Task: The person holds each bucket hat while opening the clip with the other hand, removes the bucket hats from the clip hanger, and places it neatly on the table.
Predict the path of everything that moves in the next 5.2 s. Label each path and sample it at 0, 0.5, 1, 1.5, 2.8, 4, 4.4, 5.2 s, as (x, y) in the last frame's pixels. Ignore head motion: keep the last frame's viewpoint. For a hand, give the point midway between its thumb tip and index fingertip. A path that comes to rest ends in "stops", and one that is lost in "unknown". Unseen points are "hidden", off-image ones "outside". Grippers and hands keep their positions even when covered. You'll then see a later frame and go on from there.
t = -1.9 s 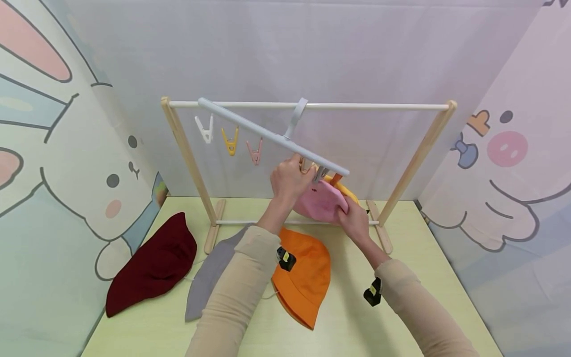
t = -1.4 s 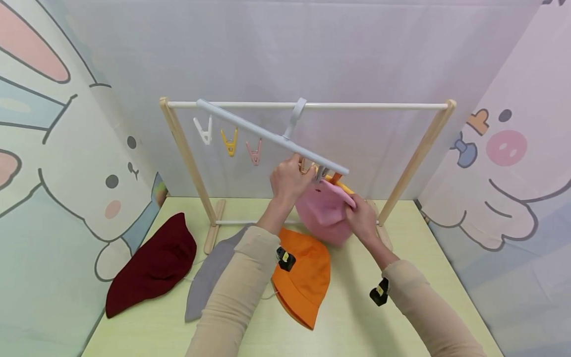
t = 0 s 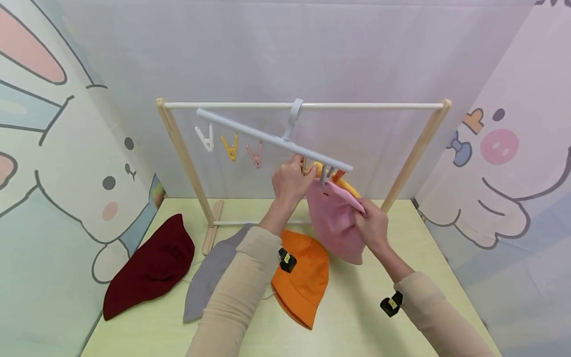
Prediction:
pink bucket hat: (335, 219) (339, 222) (334, 226) (334, 227) (330, 238) (328, 243) stops
left hand: (309, 168) (310, 167) (309, 166) (307, 170) (325, 179) stops
right hand: (358, 207) (359, 208) (357, 211) (354, 213) (348, 220) (343, 226) stops

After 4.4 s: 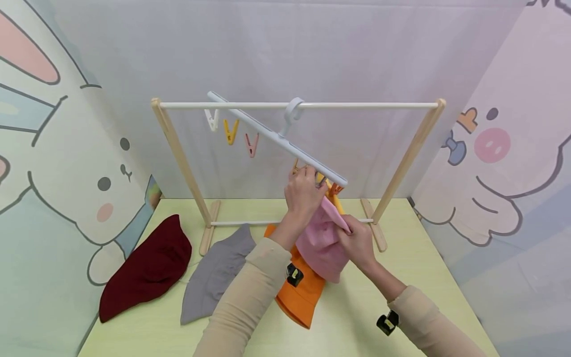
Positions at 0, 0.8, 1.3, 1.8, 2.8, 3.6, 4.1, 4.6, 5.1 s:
pink bucket hat: (323, 242) (322, 243) (323, 244) (325, 247) (332, 252) (339, 256) (345, 257) (348, 259) (354, 262)
left hand: (320, 178) (318, 178) (318, 179) (318, 178) (323, 175) (325, 172) (329, 169) stops
right hand: (339, 225) (338, 227) (340, 229) (343, 230) (348, 234) (358, 237) (365, 237) (370, 238) (377, 241)

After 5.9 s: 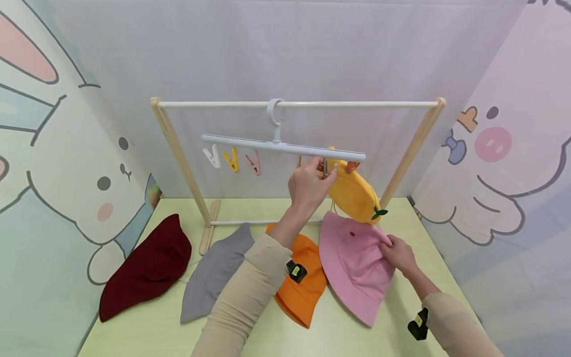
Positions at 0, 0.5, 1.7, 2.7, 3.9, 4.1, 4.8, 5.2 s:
pink bucket hat: (356, 265) (356, 266) (362, 275) (357, 282) stops
right hand: (384, 246) (390, 251) (398, 255) (396, 252) (388, 232) (386, 230) (375, 226) (367, 228)

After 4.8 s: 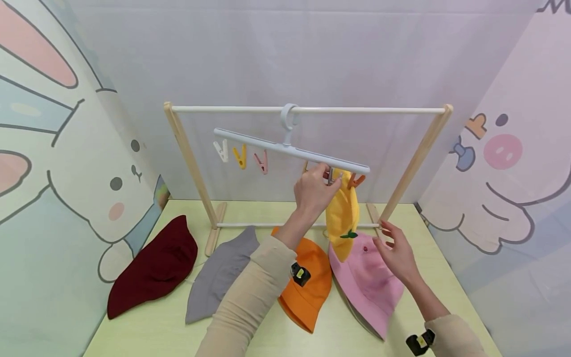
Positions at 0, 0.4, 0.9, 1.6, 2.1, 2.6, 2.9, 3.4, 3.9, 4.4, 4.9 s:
yellow bucket hat: (343, 215) (343, 215) (343, 215) (343, 215) (343, 215) (340, 217) (340, 220) (341, 225) (344, 229) (346, 231) (348, 235)
right hand: (382, 231) (374, 233) (365, 235) (353, 236) (351, 229) (348, 225) (352, 227) (361, 227) (366, 228) (367, 230) (367, 233)

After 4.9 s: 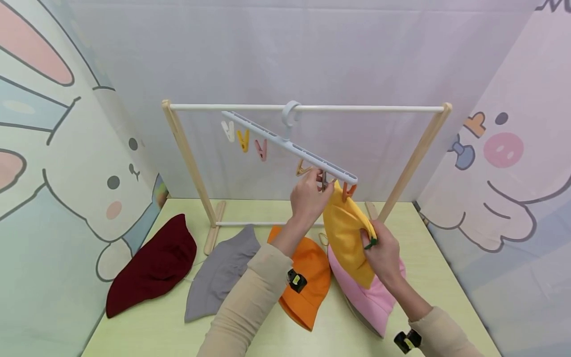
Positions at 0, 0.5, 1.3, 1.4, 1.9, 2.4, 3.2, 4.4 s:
yellow bucket hat: (349, 233) (350, 234) (352, 238) (352, 240) (348, 249) (345, 255) stops
left hand: (329, 179) (325, 182) (341, 190) (343, 191) (346, 196) (347, 196) (344, 196) (339, 195)
right hand: (367, 231) (369, 231) (365, 234) (364, 235) (357, 237) (351, 242) stops

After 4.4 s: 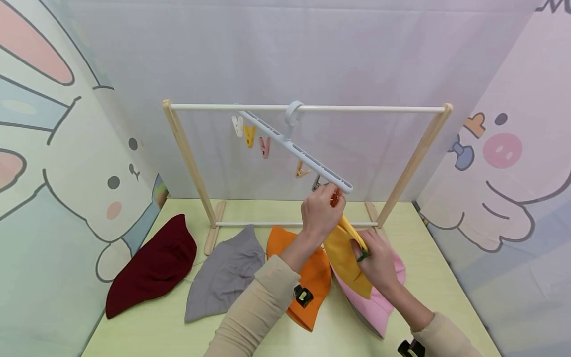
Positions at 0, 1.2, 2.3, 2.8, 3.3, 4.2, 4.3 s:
yellow bucket hat: (346, 257) (350, 261) (370, 243) (383, 238) (397, 238) (420, 239) (423, 239)
right hand: (355, 242) (360, 243) (388, 235) (406, 233) (422, 233) (449, 233) (453, 233)

